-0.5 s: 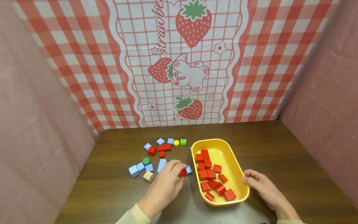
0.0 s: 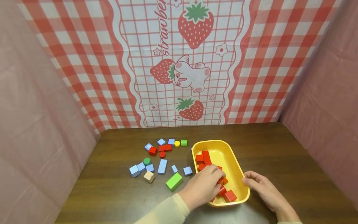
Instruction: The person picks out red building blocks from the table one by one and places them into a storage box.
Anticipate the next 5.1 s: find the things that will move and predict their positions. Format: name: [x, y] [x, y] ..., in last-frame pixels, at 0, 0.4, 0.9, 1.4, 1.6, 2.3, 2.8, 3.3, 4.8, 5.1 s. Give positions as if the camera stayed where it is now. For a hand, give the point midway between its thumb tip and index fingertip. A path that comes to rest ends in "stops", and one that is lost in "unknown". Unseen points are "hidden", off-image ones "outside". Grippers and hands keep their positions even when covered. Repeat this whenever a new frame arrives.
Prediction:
red cylinder block: [162, 155] [162, 155] [162, 155] [176, 159] [181, 160] [202, 165] [203, 175] [205, 183] stops
red cube block: [153, 151] [153, 151] [153, 151] [153, 151] [153, 151] [153, 151] [153, 151] [153, 151] [220, 181] [219, 181]
left hand: [226, 181] [229, 184] [218, 172] [171, 151] [169, 151] [205, 161] [215, 186] [195, 154] [226, 183] [232, 186]

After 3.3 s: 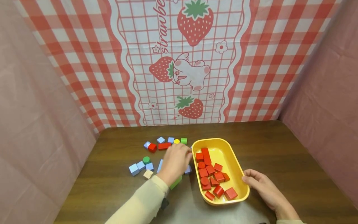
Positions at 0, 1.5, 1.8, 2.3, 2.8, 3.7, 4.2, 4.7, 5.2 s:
red cube block: [152, 147] [220, 180] [218, 180] [216, 180] stops
long red rectangular block: [164, 146] [164, 146] [164, 146] [164, 146] [164, 146] [168, 150] [167, 151] [167, 150] [201, 151]
left hand: [194, 153] [226, 181] [231, 184] [223, 179] [203, 152] [167, 151] [168, 153] [168, 151] [203, 151]

